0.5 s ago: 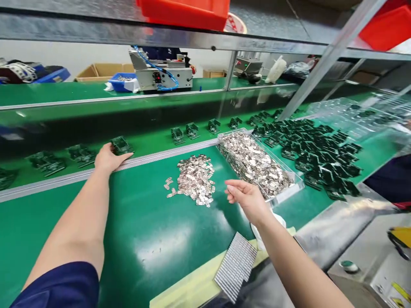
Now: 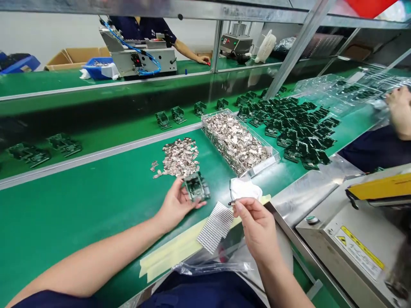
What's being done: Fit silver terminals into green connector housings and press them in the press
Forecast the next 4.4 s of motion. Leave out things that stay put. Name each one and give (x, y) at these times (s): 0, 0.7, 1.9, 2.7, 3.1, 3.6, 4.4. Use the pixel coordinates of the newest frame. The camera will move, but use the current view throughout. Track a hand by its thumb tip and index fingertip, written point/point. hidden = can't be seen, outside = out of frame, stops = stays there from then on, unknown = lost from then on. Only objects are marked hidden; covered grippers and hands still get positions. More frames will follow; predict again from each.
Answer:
green connector housing: (196, 187) (234, 221) (250, 242) (240, 217) (237, 213) (233, 218) outside
left hand: (199, 196)/(190, 181) (227, 230)/(225, 207) (231, 233)/(224, 215) (227, 216)/(224, 201) (228, 214)/(223, 199) (226, 221)/(228, 206) (290, 276)/(308, 254)
right hand: (236, 204)/(234, 205) (230, 223)/(230, 225) (241, 233)/(243, 231) (222, 243)/(216, 253) (227, 245)/(228, 257) (234, 221)/(231, 224) outside/(345, 280)

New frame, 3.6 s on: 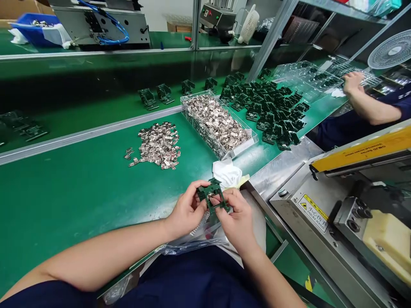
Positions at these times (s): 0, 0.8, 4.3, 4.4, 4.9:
green connector housing: (212, 195) (278, 242) hidden hidden hidden
green connector housing: (27, 127) hidden (56, 128) (91, 139) (197, 180)
left hand: (208, 200)/(209, 187) (262, 239)/(278, 220) (89, 133)/(60, 129) (116, 145)/(90, 141) (203, 195)/(194, 173)
right hand: (215, 199)/(212, 202) (287, 272)/(305, 235) (179, 152)/(180, 153) (182, 151)/(182, 151) (210, 186)/(210, 190)

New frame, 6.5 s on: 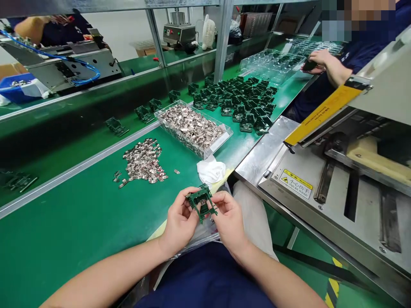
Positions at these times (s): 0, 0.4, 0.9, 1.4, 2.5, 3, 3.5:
green connector housing: (202, 202) (194, 184) (195, 186) (194, 185) (196, 187) (199, 189) outside
left hand: (204, 205)/(199, 193) (197, 188)/(188, 179) (199, 188)/(190, 178) (196, 188)/(190, 179) (194, 193)/(191, 179) (197, 194)/(194, 181) (356, 215)/(373, 186)
right hand: (204, 201)/(211, 204) (198, 214)/(200, 222) (197, 217)/(198, 227) (211, 216)/(207, 223) (198, 187)/(198, 191) (201, 191)/(205, 180) outside

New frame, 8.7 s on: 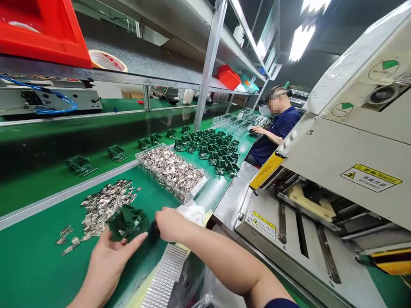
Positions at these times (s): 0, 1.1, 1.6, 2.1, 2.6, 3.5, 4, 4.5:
green connector housing: hidden (150, 241) (156, 245) (155, 249) (171, 256) (175, 241) (175, 241) (181, 243)
right hand: (159, 232)/(159, 228) (166, 245)/(161, 245) (162, 246)/(169, 240) (161, 247)/(168, 240) (176, 256)/(185, 253) (173, 279)/(171, 298) (188, 268)/(185, 273) (181, 246)/(180, 251)

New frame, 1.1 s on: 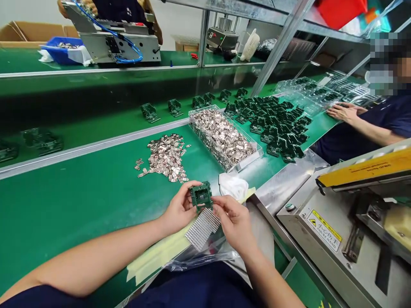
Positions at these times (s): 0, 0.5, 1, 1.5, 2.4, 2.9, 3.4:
green connector housing: (201, 195) (205, 200) (204, 203) (219, 216) (222, 204) (222, 204) (228, 208)
left hand: (207, 206)/(201, 186) (205, 207)/(204, 191) (205, 205)/(202, 193) (221, 218)/(217, 205) (226, 208)/(220, 195) (222, 208)/(219, 193) (222, 216)/(223, 199)
right hand: (215, 205)/(209, 202) (210, 203)/(217, 201) (210, 204)/(215, 200) (225, 218)/(231, 219) (213, 232)/(209, 243) (227, 230)/(224, 232) (228, 212)/(226, 214)

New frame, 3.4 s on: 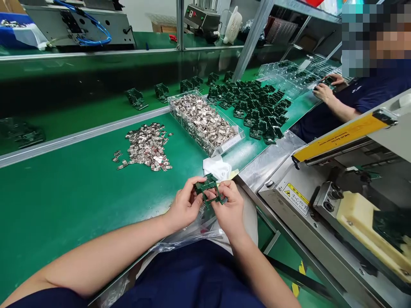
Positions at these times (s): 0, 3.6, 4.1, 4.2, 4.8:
green connector housing: (390, 229) hidden (102, 101) (104, 99) (127, 99)
green connector housing: (209, 188) outside hidden hidden hidden
right hand: (209, 191)/(208, 194) (405, 297)/(406, 290) unknown

